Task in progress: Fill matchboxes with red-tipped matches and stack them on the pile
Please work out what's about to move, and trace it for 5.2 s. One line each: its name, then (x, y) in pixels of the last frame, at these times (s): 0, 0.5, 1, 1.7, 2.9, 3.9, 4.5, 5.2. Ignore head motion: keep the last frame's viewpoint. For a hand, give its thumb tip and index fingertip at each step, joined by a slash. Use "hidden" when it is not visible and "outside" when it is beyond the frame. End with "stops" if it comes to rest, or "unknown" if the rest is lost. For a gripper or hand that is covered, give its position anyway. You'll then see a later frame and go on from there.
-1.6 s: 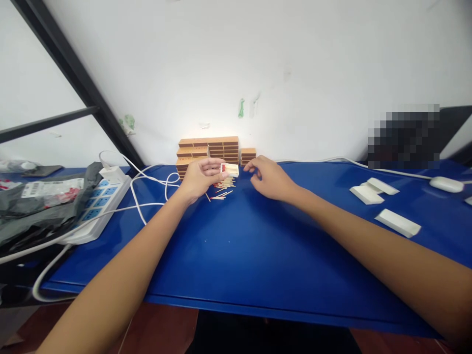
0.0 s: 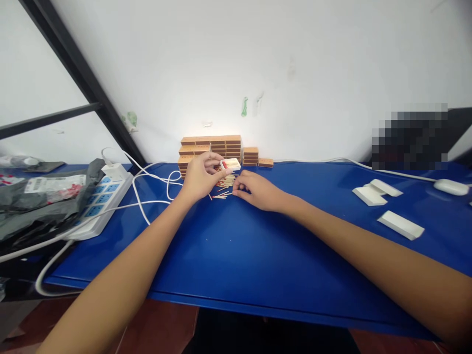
white matchbox tray: (231, 165) (231, 164) (232, 171) (231, 165) (236, 175) (228, 165) stops
left hand: (233, 174)/(223, 162) (233, 172)/(223, 161) (234, 180)/(226, 169) (234, 174)/(223, 163) (237, 184)/(230, 171) (231, 174)/(221, 163) stops
right hand: (236, 192)/(235, 193) (228, 193)/(227, 194) (247, 174)/(249, 176) (237, 180)/(238, 182) (244, 173)/(242, 176) (220, 199)/(210, 196) (211, 211)/(207, 204) (227, 193)/(225, 191)

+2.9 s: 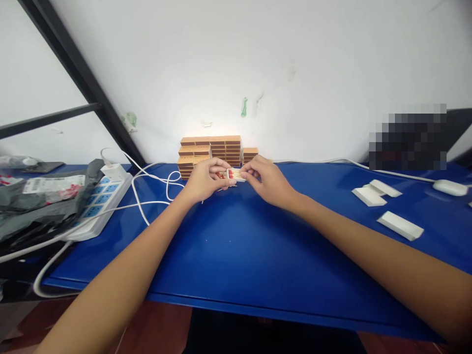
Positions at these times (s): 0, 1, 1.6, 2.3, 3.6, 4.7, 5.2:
white matchbox tray: (236, 175) (228, 165) (226, 164) (226, 165) (229, 172) (227, 167) (226, 165)
left hand: (236, 184)/(230, 170) (230, 173)/(221, 163) (230, 172)/(218, 161) (230, 173)/(219, 163) (234, 182)/(223, 169) (231, 174)/(219, 163) (230, 174)/(219, 162)
right hand: (243, 173)/(242, 176) (219, 199)/(209, 196) (210, 211)/(207, 204) (226, 192)/(225, 191) (239, 178)/(240, 181) (237, 189)/(238, 192) (229, 193)/(230, 196)

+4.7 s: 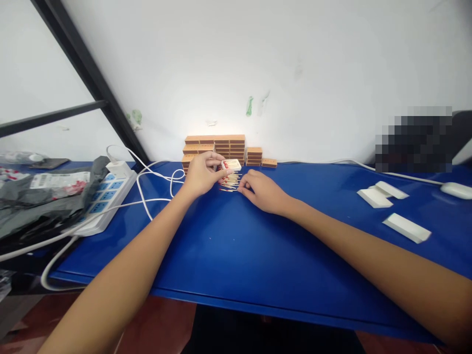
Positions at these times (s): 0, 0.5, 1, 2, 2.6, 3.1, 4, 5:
white matchbox tray: (232, 165) (231, 164) (231, 167) (237, 172) (255, 197) (252, 196) (255, 190) hidden
orange matchbox sleeve: (269, 163) (269, 163) (269, 163) (269, 163) (270, 160) (275, 168) (275, 188) (270, 199)
left hand: (235, 173)/(224, 162) (234, 172)/(223, 160) (236, 175)/(223, 164) (241, 179)/(229, 168) (254, 207)/(252, 189) (254, 205)/(251, 195) (258, 201)/(253, 187) (273, 221)/(265, 195)
right hand: (241, 188)/(241, 191) (233, 192)/(234, 194) (239, 184)/(240, 188) (255, 176)/(256, 180) (270, 164)/(271, 158) (275, 176)/(277, 167) (275, 197)/(271, 184) (274, 203)/(259, 191)

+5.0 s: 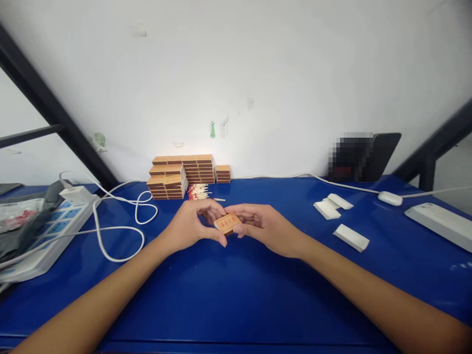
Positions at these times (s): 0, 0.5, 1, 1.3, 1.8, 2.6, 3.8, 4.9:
orange matchbox sleeve: (228, 224) (175, 174) (172, 172) stops
white matchbox tray: (327, 209) (327, 209) (327, 209) (327, 209) (245, 199) (198, 189) (195, 187) (202, 198)
left hand: (232, 246)/(227, 219) (176, 179)/(173, 170) (170, 180)/(170, 166) (181, 180)/(180, 168) (220, 217)/(219, 197) (195, 196)/(191, 194) (193, 195)/(190, 192) (199, 204)/(199, 197)
right hand: (231, 229)/(221, 215) (243, 206)/(238, 198) (286, 180)/(285, 179) (320, 199)/(334, 201) (255, 203)/(256, 206) (224, 202)/(227, 203) (211, 207)/(211, 209) (216, 201)/(215, 203)

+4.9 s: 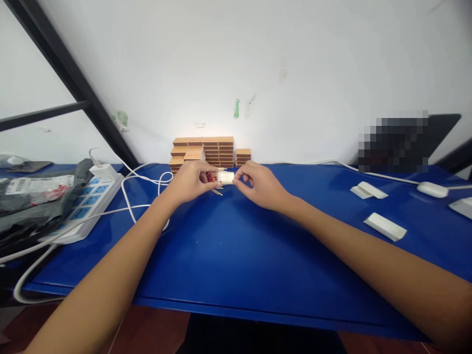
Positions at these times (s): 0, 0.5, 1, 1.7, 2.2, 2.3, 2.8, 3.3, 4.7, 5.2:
white matchbox tray: (226, 178) (220, 169) (219, 170) (223, 178) (232, 183) (231, 183) (218, 167) (217, 169) (222, 159) (222, 162)
red-tipped match: hidden (208, 200) (204, 214) (226, 194) hidden hidden hidden hidden hidden hidden
left hand: (220, 185)/(220, 178) (213, 178)/(211, 177) (214, 178)/(211, 177) (218, 185)/(217, 181) (228, 191)/(228, 182) (228, 192)/(228, 182) (217, 174)/(212, 166) (218, 175)/(212, 168) (221, 167)/(213, 157) (221, 169)/(214, 159)
right hand: (237, 183)/(236, 185) (221, 194)/(223, 196) (209, 210)/(209, 211) (234, 189)/(235, 193) (238, 183)/(239, 185) (238, 184)/(238, 186) (224, 190)/(222, 191) (227, 194)/(228, 197) (224, 191)/(225, 193) (220, 195)/(221, 198)

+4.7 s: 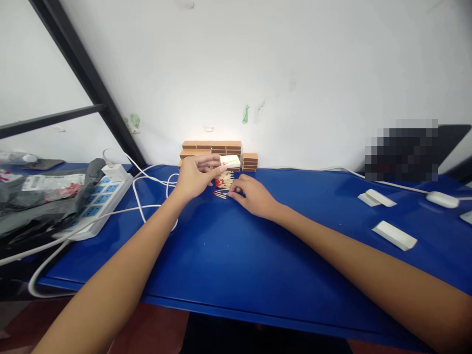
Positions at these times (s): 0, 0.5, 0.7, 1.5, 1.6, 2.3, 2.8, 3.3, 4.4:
white matchbox tray: (230, 161) (230, 164) (230, 162) (237, 180) (239, 181) (229, 168) (226, 167) (231, 173) (226, 164)
left hand: (230, 169)/(222, 159) (229, 171)/(222, 161) (229, 170)/(222, 160) (232, 186)/(233, 175) (234, 187)/(235, 175) (228, 173)/(223, 164) (226, 171)/(221, 163) (230, 178)/(227, 170) (225, 169)/(220, 161)
right hand: (230, 193)/(231, 195) (227, 196)/(228, 200) (220, 203)/(223, 206) (247, 176)/(249, 178) (246, 178)/(248, 180) (233, 185)/(231, 178) (222, 198)/(224, 198) (238, 173)/(240, 176) (235, 189)/(237, 191)

